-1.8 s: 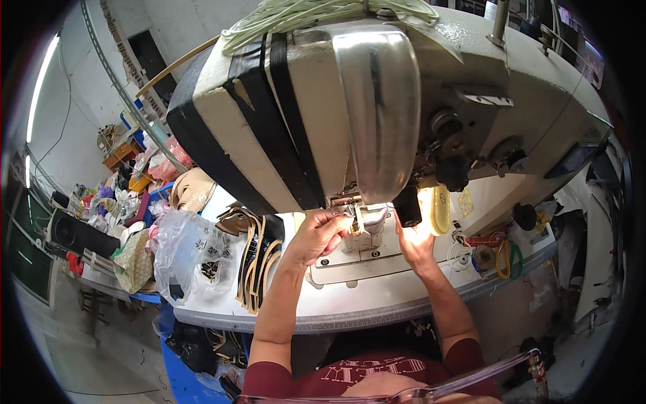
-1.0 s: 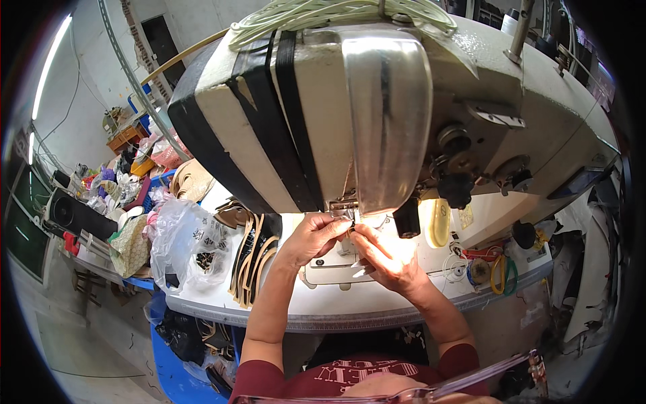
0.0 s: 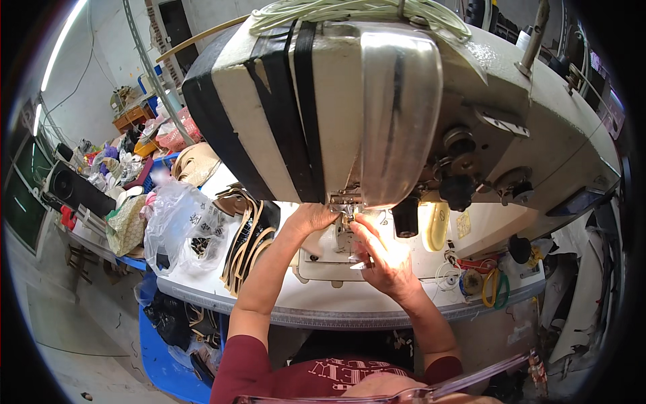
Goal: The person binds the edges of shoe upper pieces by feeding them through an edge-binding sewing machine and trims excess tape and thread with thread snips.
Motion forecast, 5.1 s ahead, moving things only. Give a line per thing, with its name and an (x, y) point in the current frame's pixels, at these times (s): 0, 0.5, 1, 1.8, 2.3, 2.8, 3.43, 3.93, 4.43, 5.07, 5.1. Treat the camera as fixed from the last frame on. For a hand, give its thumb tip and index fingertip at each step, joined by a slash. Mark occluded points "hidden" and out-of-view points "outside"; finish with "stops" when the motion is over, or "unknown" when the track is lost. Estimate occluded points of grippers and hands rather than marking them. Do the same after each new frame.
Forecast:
black and beige shoe upper piece: (321, 240) (336, 217) (318, 263) (335, 273) (332, 274) (346, 255) (312, 263) (298, 252) (333, 278) (340, 286) (341, 285)
yellow-handled thread snips: (361, 263) (362, 259) (373, 248) (372, 244) (376, 242) (370, 255) hidden hidden hidden (386, 239) (386, 240)
left hand: (348, 205)/(354, 197) (344, 205)/(344, 185) (339, 218)/(341, 202) (341, 213)/(342, 215) (333, 218)/(337, 211) (346, 227)/(344, 217) (341, 216)/(344, 206) (340, 219)/(344, 206) (345, 221)/(344, 225) (345, 284)/(341, 288) (346, 289)/(340, 293)
right hand: (363, 246)/(355, 225) (364, 242)/(355, 225) (374, 236)/(363, 217) (371, 239)/(361, 213) (372, 239)/(365, 214) (379, 249)/(368, 224) (506, 257)/(515, 244) (505, 272)/(513, 258) (465, 282)/(472, 266) (385, 236)/(389, 222) (384, 237)/(386, 223)

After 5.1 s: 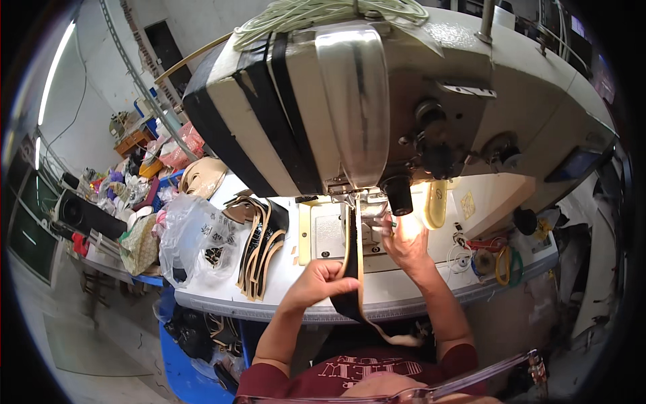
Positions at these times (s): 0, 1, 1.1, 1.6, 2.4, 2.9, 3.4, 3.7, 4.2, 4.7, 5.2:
black and beige shoe upper piece: (351, 278) (353, 279) (350, 276) (342, 254) (338, 226) (354, 221) (353, 242) (355, 235) (348, 224) (342, 215) (343, 214)
yellow-handled thread snips: (390, 228) (459, 245) (447, 264) (400, 294) (403, 255) (397, 241) (393, 256) (394, 250) (391, 243) (384, 241) (373, 249)
left hand: (356, 281)/(351, 286) (373, 306)/(369, 293) (370, 303)/(366, 290) (362, 275)/(358, 259) (361, 239)/(365, 237) (362, 229)/(366, 233) (349, 227)/(353, 230) (353, 229)/(357, 232) (353, 230)/(356, 236) (356, 225)/(359, 240) (342, 219)/(343, 234)
right hand: (387, 226)/(388, 212) (440, 239)/(437, 230) (434, 251)/(432, 243) (383, 290)/(388, 285) (385, 252)/(392, 250) (378, 236)/(382, 229) (374, 253)/(372, 244) (373, 248)/(372, 235) (372, 239)/(373, 223) (369, 234)/(368, 217) (367, 241)/(358, 214)

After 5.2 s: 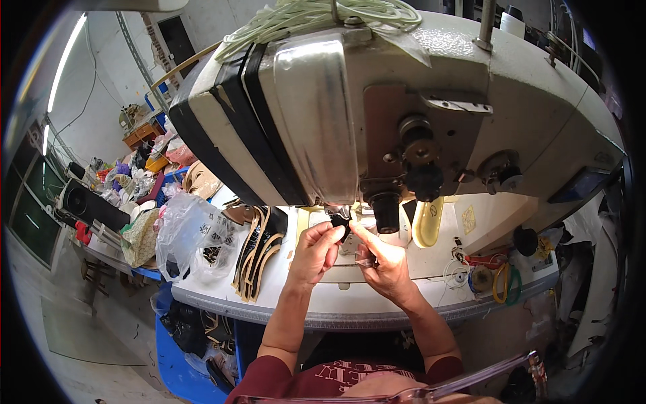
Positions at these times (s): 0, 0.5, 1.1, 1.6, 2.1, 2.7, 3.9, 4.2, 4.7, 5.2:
black and beige shoe upper piece: (341, 222) (339, 221) (396, 240) (432, 221) (394, 227) (293, 181) (293, 199) stops
black and beige shoe upper piece: hidden hidden hidden hidden hidden (256, 235) (257, 234) (255, 226) (304, 261) (316, 241)
yellow-handled thread snips: (369, 260) (371, 275) (423, 255) (433, 255) (419, 253) hidden (422, 269) (406, 287) (375, 286) (382, 253)
left hand: (339, 227)/(340, 242) (334, 216)/(335, 227) (319, 189)/(320, 180) (314, 169)/(316, 159) (306, 191)/(311, 179) (295, 185)/(290, 181) (278, 228)/(267, 221) (272, 226)/(263, 220) (314, 276)/(307, 257) (348, 255)/(355, 254)
right hand: (364, 250)/(355, 223) (365, 269)/(357, 250) (407, 247)/(410, 241) (418, 246)/(420, 233) (400, 255)/(398, 244) (403, 188)/(403, 184) (407, 271)/(403, 264) (388, 289)/(383, 280) (354, 287)/(352, 270) (364, 251)/(367, 250)

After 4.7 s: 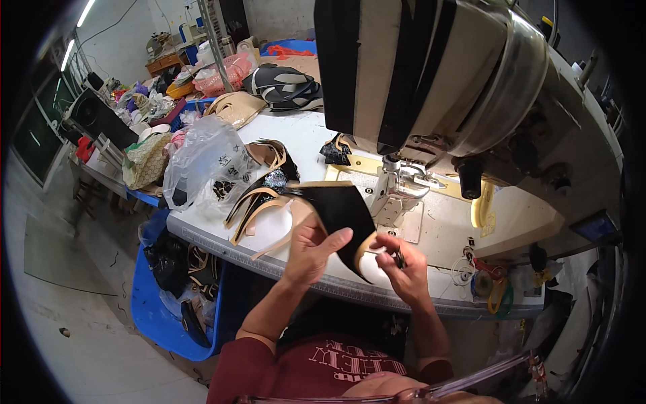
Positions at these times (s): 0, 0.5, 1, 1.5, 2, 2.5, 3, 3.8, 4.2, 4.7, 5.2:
black and beige shoe upper piece: (338, 214) (355, 197) (364, 188) (362, 186) (364, 186) (380, 187) (385, 192) (387, 190) (386, 192) (387, 187) (391, 193)
yellow-handled thread snips: (398, 259) (414, 227) (433, 246) (435, 244) (443, 241) (435, 244) (421, 261) (409, 243) (413, 240) (411, 232) (402, 247)
left hand: (347, 231)/(344, 210) (383, 220)/(388, 221) (391, 206)/(398, 210) (392, 201)/(400, 207) (395, 201)/(403, 209) (395, 201)/(400, 214) (392, 206)/(385, 226) (388, 203)/(382, 215) (384, 220)/(390, 207) (383, 218)/(390, 204) (383, 206)/(390, 192)
right hand: (377, 255)/(379, 237) (399, 220)/(400, 220) (416, 239)/(416, 233) (417, 239)/(417, 233) (422, 236)/(420, 228) (414, 239)/(413, 222) (402, 251)/(400, 232) (390, 229)/(392, 213) (389, 228)/(386, 218) (394, 220)/(388, 223) (388, 237)/(383, 235)

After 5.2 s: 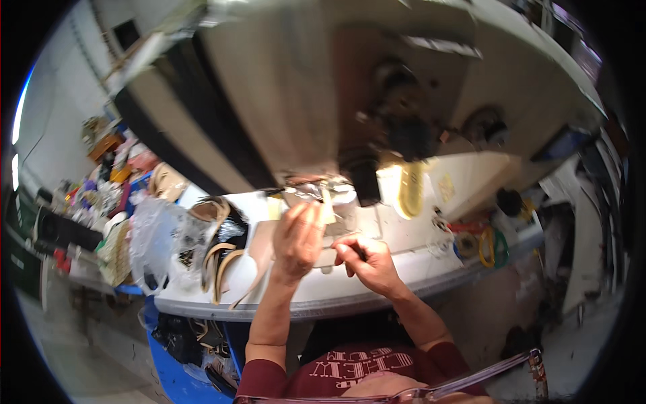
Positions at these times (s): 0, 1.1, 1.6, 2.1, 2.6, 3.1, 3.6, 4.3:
black and beige shoe upper piece: (325, 205) (287, 225) stops
yellow-handled thread snips: (358, 251) hidden (367, 263) (373, 260) (366, 264) (381, 244) (382, 251) (377, 245)
left hand: (320, 222)/(320, 207) (336, 258)/(335, 251) (337, 255)/(338, 248) (346, 257)/(346, 244) (341, 261)/(344, 259) (341, 255)/(345, 253) (345, 258)/(347, 255) (322, 238)/(329, 237)
right hand: (340, 249)/(335, 248) (401, 225)/(404, 223) (352, 261)/(350, 257) (356, 261)/(354, 253) (357, 260)/(354, 253) (359, 251)/(360, 241) (355, 262)/(357, 258) (348, 254)/(347, 255)

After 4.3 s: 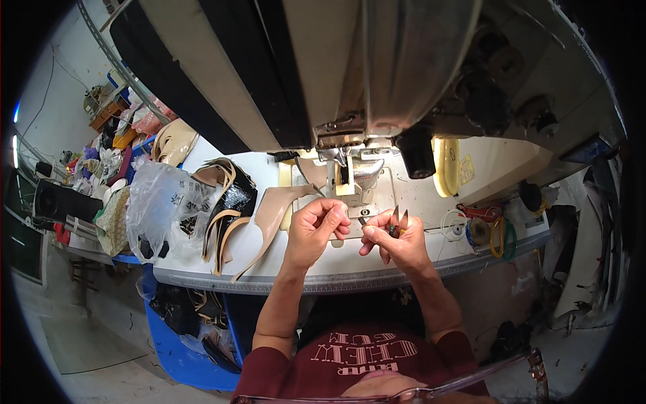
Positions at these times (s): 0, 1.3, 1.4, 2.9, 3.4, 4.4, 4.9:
black and beige shoe upper piece: (300, 190) (345, 176) (345, 177) (344, 174) (346, 171) (339, 175) (337, 172)
yellow-handled thread snips: (398, 223) (381, 198) (381, 198) (393, 200) (381, 203) (358, 209) (357, 210)
left hand: (341, 210)/(347, 210) (341, 176)/(342, 191) (342, 176)/(342, 191) (337, 172)/(341, 181) (340, 171)/(337, 172) (334, 168)/(332, 167) (332, 167)/(322, 171)
right hand: (367, 230)/(365, 231) (351, 194)/(348, 196) (351, 194)/(348, 196) (379, 183)/(381, 169) (396, 167)/(393, 166) (356, 191)/(352, 180) (359, 191)/(351, 176)

